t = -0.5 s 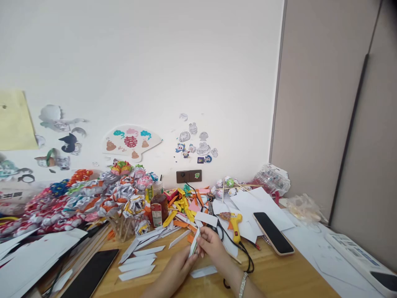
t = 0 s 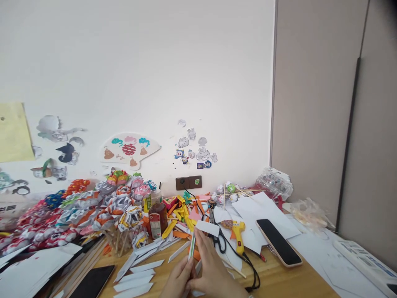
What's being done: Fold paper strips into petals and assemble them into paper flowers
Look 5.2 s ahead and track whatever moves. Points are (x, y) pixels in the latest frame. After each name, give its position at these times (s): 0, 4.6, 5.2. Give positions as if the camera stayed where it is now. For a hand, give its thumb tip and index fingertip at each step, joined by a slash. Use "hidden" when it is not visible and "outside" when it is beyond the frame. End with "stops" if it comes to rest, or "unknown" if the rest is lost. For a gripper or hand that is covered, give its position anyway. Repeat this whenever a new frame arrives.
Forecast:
stack of white and green folded paper strips: (192, 247) (183, 248) (179, 249)
right hand: (189, 289)/(193, 232) (210, 241)/(199, 242) (203, 248)/(200, 258)

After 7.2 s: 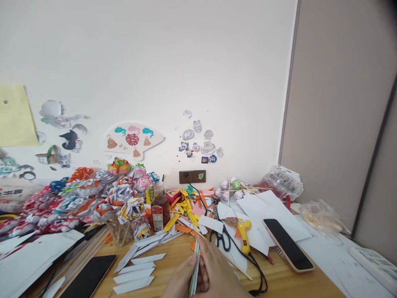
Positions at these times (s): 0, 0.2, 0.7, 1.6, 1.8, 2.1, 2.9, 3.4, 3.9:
stack of white and green folded paper strips: (195, 267) (195, 266) (199, 255) (202, 256) (202, 258) (202, 260) (189, 244) (193, 249) (202, 260)
left hand: (198, 252)/(201, 267) (198, 253)/(200, 271) (203, 257)/(206, 272) (203, 261)/(206, 277) (204, 264)/(208, 279) (203, 264)/(206, 286) (187, 251)/(191, 258) (191, 256)/(194, 263) (198, 264)/(200, 275)
right hand: outside/(195, 238) outside/(195, 236) (204, 251)/(198, 243) (204, 251)/(201, 255) (204, 255)/(202, 257) (203, 252)/(202, 264) (259, 223)/(265, 215) (227, 239)/(226, 222) (205, 255)/(208, 246)

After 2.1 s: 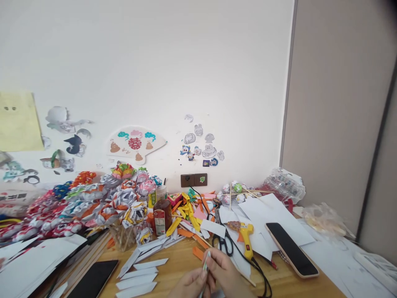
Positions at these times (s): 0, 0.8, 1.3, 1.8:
stack of white and green folded paper strips: (205, 265) (191, 249) (195, 253) (205, 265)
left hand: (206, 268)/(209, 292) (190, 256)/(193, 263) (194, 261)/(197, 268) (201, 270)/(203, 281)
right hand: (207, 257)/(206, 269) (262, 227)/(268, 218) (230, 244)/(229, 225) (208, 259)/(210, 250)

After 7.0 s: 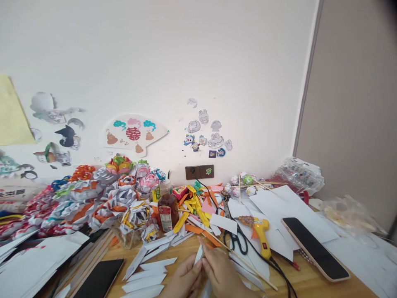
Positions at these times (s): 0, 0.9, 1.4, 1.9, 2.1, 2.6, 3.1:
stack of white and green folded paper strips: (198, 256) (187, 248) (182, 241) (180, 243) (180, 244) (177, 244) (178, 251)
white folded paper strip: (207, 290) (197, 248) (192, 256) (192, 256) (192, 256) (192, 256) hidden
left hand: (204, 259)/(204, 272) (190, 246)/(192, 257) (187, 242)/(189, 252) unknown
right hand: (203, 260)/(195, 237) (203, 245)/(204, 256) (202, 220)/(198, 225) (189, 209)/(192, 204) (192, 204)/(194, 201) (208, 246)/(203, 246) (212, 254)/(199, 251)

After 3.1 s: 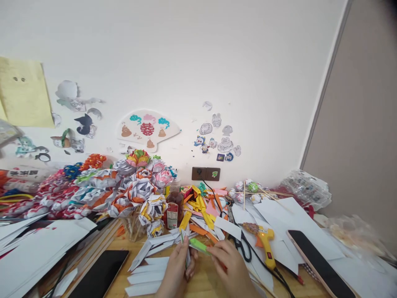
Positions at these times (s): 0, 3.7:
left hand: (190, 235)/(196, 253) (194, 237)/(198, 244)
right hand: (216, 256)/(205, 251) (200, 235)/(195, 235)

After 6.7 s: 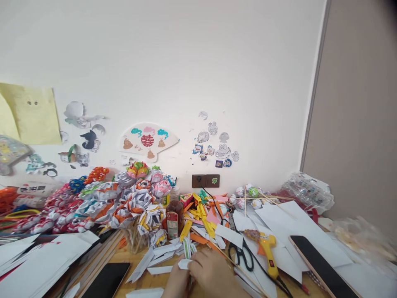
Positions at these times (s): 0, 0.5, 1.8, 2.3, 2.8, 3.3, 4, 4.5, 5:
stack of white and green folded paper strips: (187, 249) (191, 258) (195, 264) (200, 271) (201, 271) (202, 268) (201, 277) (202, 266) (204, 269)
white folded paper strip: (184, 264) (197, 246) hidden hidden hidden hidden hidden hidden hidden
left hand: (201, 256)/(197, 258) (197, 249)/(194, 264) (200, 254)/(198, 265) (205, 263)/(206, 273) (208, 268)/(209, 276) (208, 262)/(210, 284) unknown
right hand: (192, 267)/(190, 268) (206, 249)/(201, 249) (202, 255)/(198, 250) (198, 259)/(201, 259) (198, 254)/(205, 256) (208, 247)/(214, 251) (199, 264)/(204, 268) (202, 250)/(204, 252) (201, 253)/(204, 252)

